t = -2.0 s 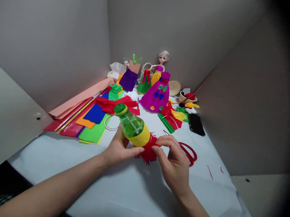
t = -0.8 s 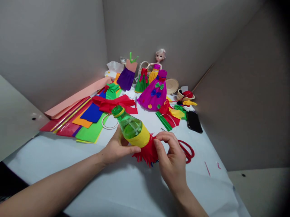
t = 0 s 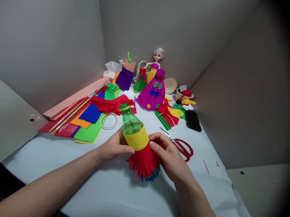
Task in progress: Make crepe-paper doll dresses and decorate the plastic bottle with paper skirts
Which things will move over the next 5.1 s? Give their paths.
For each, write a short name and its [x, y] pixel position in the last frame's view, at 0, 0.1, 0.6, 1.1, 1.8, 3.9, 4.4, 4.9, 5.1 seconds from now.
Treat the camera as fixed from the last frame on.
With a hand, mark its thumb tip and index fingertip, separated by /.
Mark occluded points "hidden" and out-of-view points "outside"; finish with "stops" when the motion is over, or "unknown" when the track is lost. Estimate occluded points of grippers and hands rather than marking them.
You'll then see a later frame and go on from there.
green plastic bottle with fringed paper skirts: [140, 145] [141, 148] [140, 152] [140, 152] [138, 151] [137, 141] [131, 129] [132, 133] [132, 133]
left hand: [135, 152]/[139, 129] [135, 152]/[141, 130] [135, 147]/[142, 129] [134, 143]/[140, 129] [133, 138]/[139, 128] [133, 135]/[139, 133] [132, 129]/[131, 121] [135, 135]/[133, 123] [135, 134]/[133, 123]
right hand: [151, 141]/[150, 141] [152, 140]/[150, 142] [150, 142]/[149, 138] [149, 143]/[148, 137] [147, 138]/[144, 138] [143, 134]/[142, 130] [140, 144]/[146, 128] [148, 138]/[152, 126] [139, 149]/[146, 131]

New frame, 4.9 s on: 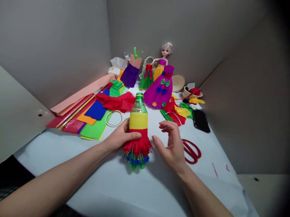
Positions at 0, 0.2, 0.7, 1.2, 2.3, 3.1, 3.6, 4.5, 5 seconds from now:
green plastic bottle with fringed paper skirts: [138, 132] [138, 131] [139, 133] [140, 135] [139, 141] [138, 143] [138, 142] [134, 136] [134, 132]
left hand: [142, 134]/[139, 121] [142, 133]/[139, 122] [144, 136]/[140, 124] [145, 136]/[141, 126] [141, 134]/[143, 128] [139, 132]/[143, 128] [138, 131]/[144, 129] [131, 129]/[139, 126] [128, 125]/[137, 120]
right hand: [155, 138]/[160, 126] [146, 149]/[154, 130] [141, 154]/[144, 142] [150, 143]/[154, 133] [151, 143]/[156, 128] [155, 138]/[157, 130] [151, 144]/[156, 132] [151, 132]/[148, 133] [147, 136]/[144, 138]

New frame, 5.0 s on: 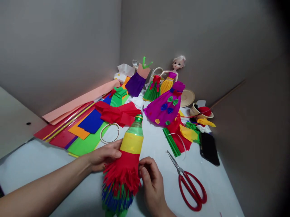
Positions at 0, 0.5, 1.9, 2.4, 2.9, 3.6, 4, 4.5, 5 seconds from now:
green plastic bottle with fringed paper skirts: [127, 164] [127, 168] [137, 185] [147, 173] [144, 175] [144, 173] [152, 163] stops
left hand: [121, 156]/[134, 145] [124, 156]/[133, 148] [130, 180]/[141, 153] [131, 170]/[136, 155] [132, 182]/[135, 183] [131, 181]/[133, 181] [132, 181]/[139, 167] [132, 177]/[135, 160] [134, 180]/[135, 158]
right hand: [142, 167]/[139, 167] [143, 165]/[140, 164] [146, 182]/[142, 157] [159, 164]/[147, 161] [154, 170]/[146, 156] [153, 168]/[148, 154] [158, 166]/[159, 151] [159, 167]/[161, 150] [159, 168]/[162, 150]

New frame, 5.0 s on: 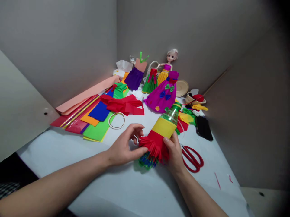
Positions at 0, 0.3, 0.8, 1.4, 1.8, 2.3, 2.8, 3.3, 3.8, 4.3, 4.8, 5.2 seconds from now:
green plastic bottle with fringed paper skirts: [159, 136] [161, 136] [159, 140] [150, 147] [142, 136] [136, 136] [134, 134] [134, 130] [130, 123] [134, 122] stops
left hand: [145, 147]/[144, 130] [138, 132]/[136, 125] [145, 137]/[146, 135] [149, 151]/[150, 136] [138, 132]/[143, 126] [133, 125]/[142, 126] [131, 124]/[141, 123] [132, 124]/[139, 123] [128, 116]/[134, 115] [132, 121]/[134, 117] [131, 117]/[132, 112] [130, 116]/[134, 114]
right hand: [164, 136]/[165, 125] [169, 133]/[166, 124] [169, 131]/[158, 130] [152, 149]/[155, 128] [163, 135]/[158, 127] [159, 136]/[153, 131] [153, 145]/[146, 135] [150, 148]/[143, 136] [150, 141]/[147, 138] [148, 142]/[153, 133] [145, 147]/[153, 133] [144, 149]/[150, 135]

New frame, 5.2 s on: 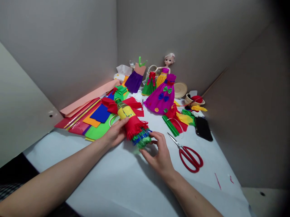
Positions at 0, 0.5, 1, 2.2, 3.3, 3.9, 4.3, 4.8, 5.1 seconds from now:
green plastic bottle with fringed paper skirts: [132, 123] [133, 123] [138, 131] [139, 139] [133, 124] [139, 121] [153, 108] stops
left hand: [130, 117]/[133, 116] [131, 120]/[132, 115] [140, 133]/[138, 122] [145, 139]/[141, 128] [131, 122]/[133, 114] [139, 135]/[131, 113] [133, 129]/[127, 109] [132, 125]/[127, 112] [132, 125]/[128, 113]
right hand: [143, 149]/[148, 135] [148, 146]/[154, 133] [149, 145]/[149, 142] [142, 158]/[144, 150] [159, 134]/[157, 134] [141, 139]/[150, 119] [147, 116]/[156, 106] [147, 120]/[156, 108] [144, 126]/[161, 108]

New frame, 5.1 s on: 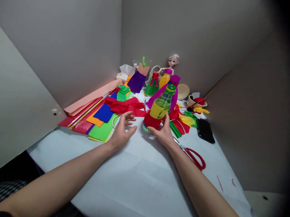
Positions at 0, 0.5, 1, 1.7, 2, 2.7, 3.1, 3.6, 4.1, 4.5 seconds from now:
pleated green crepe paper: [175, 130] [175, 130] [175, 130] [184, 137] [186, 165] [149, 149] [148, 151] [152, 139] [157, 141] [156, 139]
left hand: [137, 126]/[132, 113] [140, 135]/[141, 124] [140, 137]/[142, 132] [140, 138]/[144, 135] [148, 156]/[154, 147] [150, 144]/[152, 138] [151, 147]/[151, 138] [150, 145]/[148, 141] [149, 147]/[149, 139] [150, 148]/[150, 139]
right hand: [148, 127]/[164, 109] [151, 143]/[154, 133] [181, 131]/[182, 130] [189, 134]/[190, 138] [198, 158]/[195, 159] [162, 153]/[159, 153] [147, 158]/[149, 153] [156, 146]/[157, 145] [154, 147]/[155, 139] [152, 149]/[152, 142]

